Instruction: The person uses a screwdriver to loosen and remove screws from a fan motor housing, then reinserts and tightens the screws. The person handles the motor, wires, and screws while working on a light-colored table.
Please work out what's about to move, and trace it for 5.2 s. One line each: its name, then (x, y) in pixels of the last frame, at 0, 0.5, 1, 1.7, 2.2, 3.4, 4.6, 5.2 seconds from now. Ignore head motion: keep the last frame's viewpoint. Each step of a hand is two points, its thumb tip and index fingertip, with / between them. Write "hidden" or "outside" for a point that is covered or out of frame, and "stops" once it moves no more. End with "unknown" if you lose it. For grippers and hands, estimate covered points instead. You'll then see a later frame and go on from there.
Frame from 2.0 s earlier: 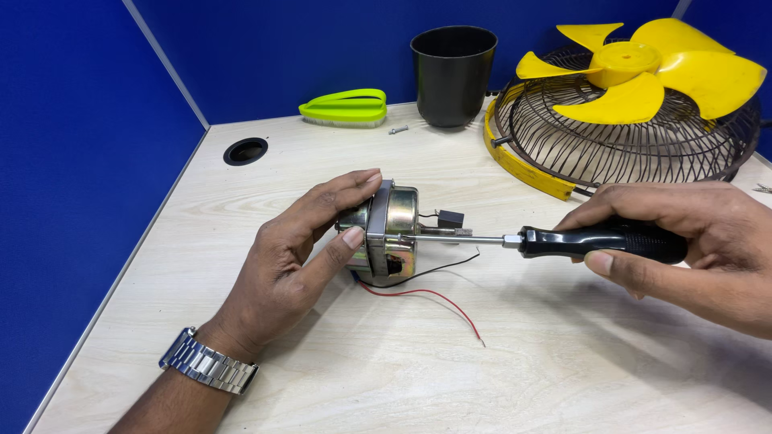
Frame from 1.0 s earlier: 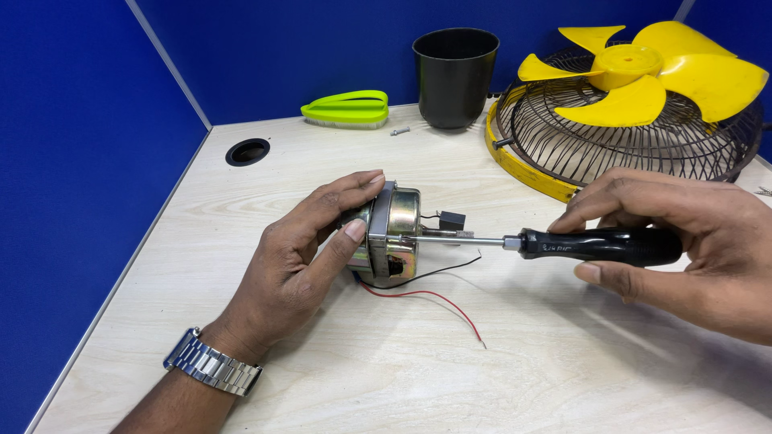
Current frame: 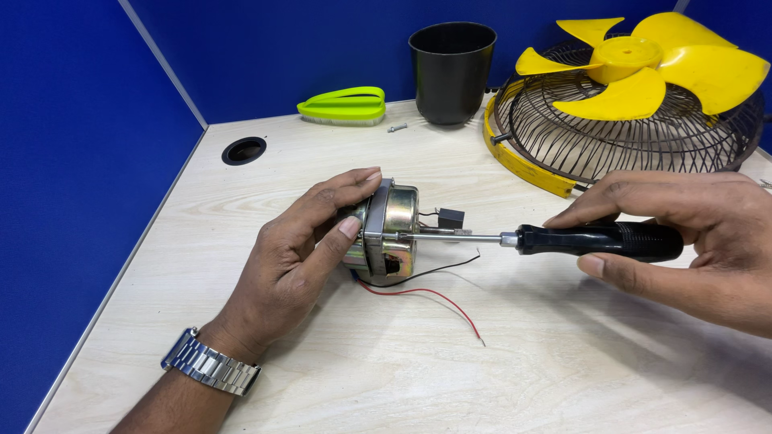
black-handled screwdriver: (539, 240) (547, 241) (552, 236) (550, 240) (551, 240) (569, 229) (576, 194) (567, 180)
long silver screw: (382, 235) (387, 236) (391, 239) (391, 241) (392, 242) (407, 244) (431, 195) (428, 172)
small metal nut: hidden (362, 234) hidden hidden (362, 241) (331, 219) hidden hidden
left hand: (351, 226)/(376, 187) (354, 254)/(375, 181) (367, 254)/(354, 225) (362, 260)/(353, 236) (363, 260)/(353, 239) (336, 228)/(323, 200) (363, 220)/(359, 202) (392, 215)/(393, 206)
right hand: (588, 272)/(569, 241) (594, 269)/(582, 241) (597, 254)/(589, 232) (596, 258)/(578, 234) (592, 258)/(584, 237) (617, 239)/(604, 218) (628, 215)/(608, 189) (631, 212)/(602, 180)

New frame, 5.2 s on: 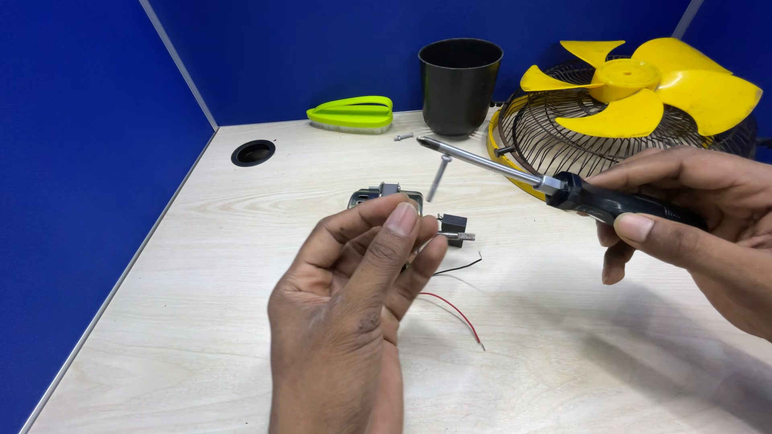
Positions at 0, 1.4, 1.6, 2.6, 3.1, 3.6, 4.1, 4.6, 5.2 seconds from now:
black-handled screwdriver: (568, 192) (523, 236) (504, 251) (536, 213) (510, 238) (507, 254) (507, 258) (507, 262) (503, 266)
long silver screw: (438, 177) (484, 268) (475, 277) (488, 247) (471, 271) (470, 277) (476, 289) (470, 295) (468, 300)
left hand: (404, 216)/(404, 208) (455, 270)/(471, 271) (458, 283)/(466, 278) (439, 283)/(449, 284) (448, 288)/(444, 280) (446, 292)/(448, 273) (458, 297)/(457, 275) (449, 293)/(436, 258) (451, 306)/(445, 277)
right hand: (628, 224)/(601, 192) (513, 274)/(504, 253) (508, 290)/(507, 272) (519, 243)/(504, 242) (505, 281)/(503, 273) (496, 290)/(494, 304) (493, 285)/(492, 302) (490, 293)/(485, 301) (488, 296)/(488, 305)

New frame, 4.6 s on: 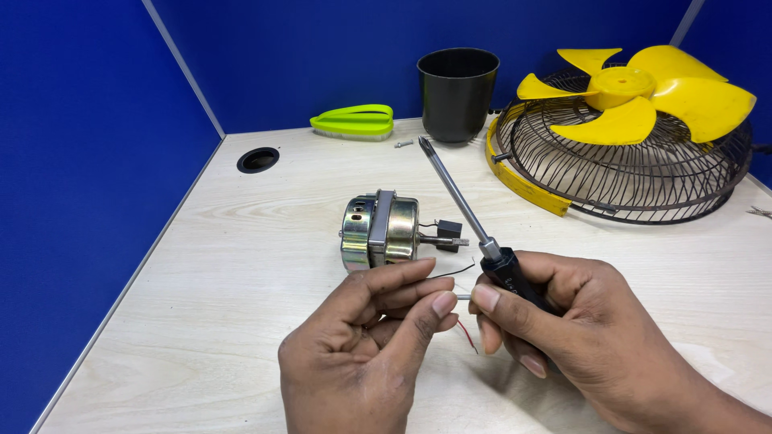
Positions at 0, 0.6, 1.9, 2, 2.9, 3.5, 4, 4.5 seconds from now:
black-handled screwdriver: (499, 264) (496, 268) (502, 269) (501, 265) (508, 256) stops
long silver screw: (462, 297) (460, 302) (463, 306) (458, 303) (462, 290) stops
small metal nut: hidden hidden hidden (447, 303) (454, 290) (458, 282) hidden hidden
left hand: (440, 295)/(428, 261) (442, 308)/(437, 279) (452, 318)/(451, 276) (450, 319)/(449, 270) (434, 285)/(438, 275) (462, 290)/(457, 274) (456, 290)/(460, 282) (446, 290)/(447, 284)
right hand: (483, 294)/(478, 302) (481, 297)/(482, 306) (490, 301)/(487, 318) (484, 295)/(481, 307) (488, 289)/(476, 298) (486, 278)/(490, 299) (488, 287)/(487, 298) (486, 289)/(485, 300)

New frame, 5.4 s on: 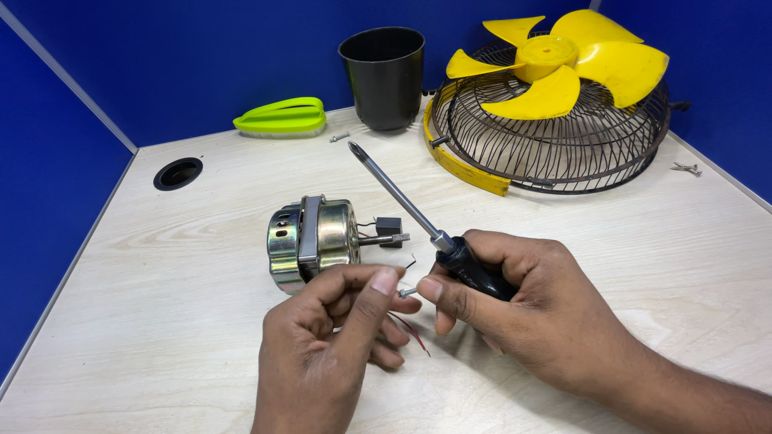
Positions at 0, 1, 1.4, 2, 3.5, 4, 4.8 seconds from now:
left hand: (386, 283)/(398, 283) (397, 306)/(395, 273) (410, 308)/(405, 289) (388, 289)/(381, 264) (374, 302)/(377, 270) (373, 302)/(374, 261) (382, 308)/(383, 254)

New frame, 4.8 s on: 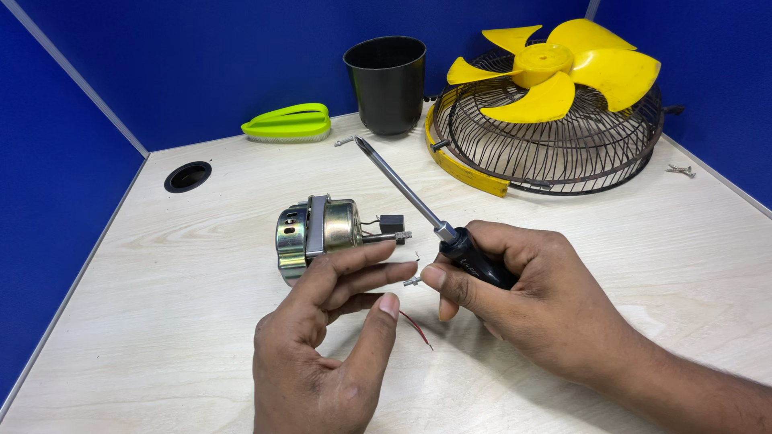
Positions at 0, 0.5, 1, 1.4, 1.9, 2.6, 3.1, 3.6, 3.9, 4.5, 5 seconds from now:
black-handled screwdriver: (456, 244) (457, 243) (457, 241) (458, 236) (450, 241) (457, 228) (464, 219) (465, 222) (458, 232) stops
metal fan motor with wires: (318, 236) (318, 236) (318, 236) (318, 236) (318, 236) (318, 236) (318, 236) (320, 247) (338, 250) (331, 240) (351, 226)
long silver screw: (413, 281) (418, 279) (408, 280) (401, 259) (336, 148) stops
small metal nut: (415, 281) (418, 279) (414, 279) (378, 212) (343, 146) stops
left hand: (386, 304)/(386, 252) (383, 306)/(384, 258) (401, 296)/(394, 278) (380, 279)/(379, 272) (324, 151)/(323, 156) (331, 151)/(319, 143) (261, 163)/(292, 172) (323, 263)/(315, 201) (351, 305)/(340, 208) (349, 297)/(333, 203) (364, 271)/(314, 182)
right hand: (437, 284)/(449, 294) (437, 283)/(452, 295) (434, 279)/(447, 294) (438, 271)/(441, 281) (425, 266)/(445, 297) (432, 252)/(450, 281) (435, 240)/(456, 279) (437, 246)/(456, 282) (432, 255)/(450, 284) (431, 263)/(455, 295) (441, 251)/(446, 249)

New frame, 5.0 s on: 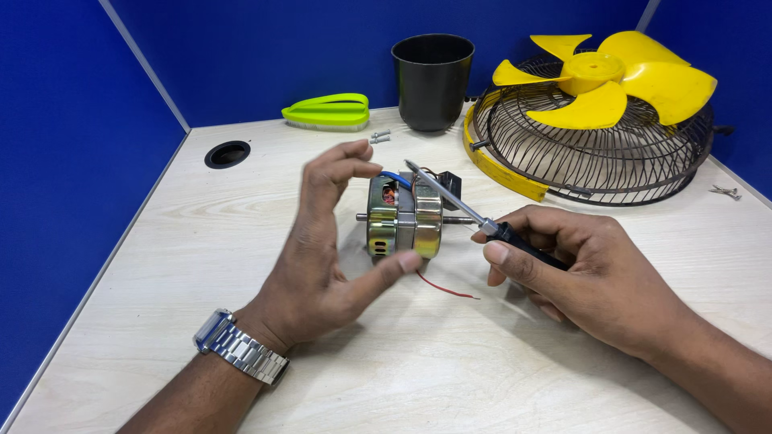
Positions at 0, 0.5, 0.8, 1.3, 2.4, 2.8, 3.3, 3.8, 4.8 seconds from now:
black-handled screwdriver: (503, 234) (533, 243) (535, 242) (540, 239) (541, 232) (540, 226) (540, 227) (539, 229) (534, 232)
left hand: (412, 262)/(376, 169) (389, 243)/(384, 227) (392, 241)/(388, 226) (391, 242)/(390, 227) (394, 245)/(390, 230) (392, 245)/(390, 230) (391, 244)/(390, 229) (391, 242)/(390, 229) (391, 235)/(389, 224)
right hand: (488, 251)/(489, 250) (538, 274)/(539, 242) (552, 270)/(545, 238) (555, 264)/(550, 234) (557, 259)/(552, 230) (565, 250)/(551, 215) (561, 246)/(554, 217) (557, 237)/(558, 230) (554, 263)/(542, 224)

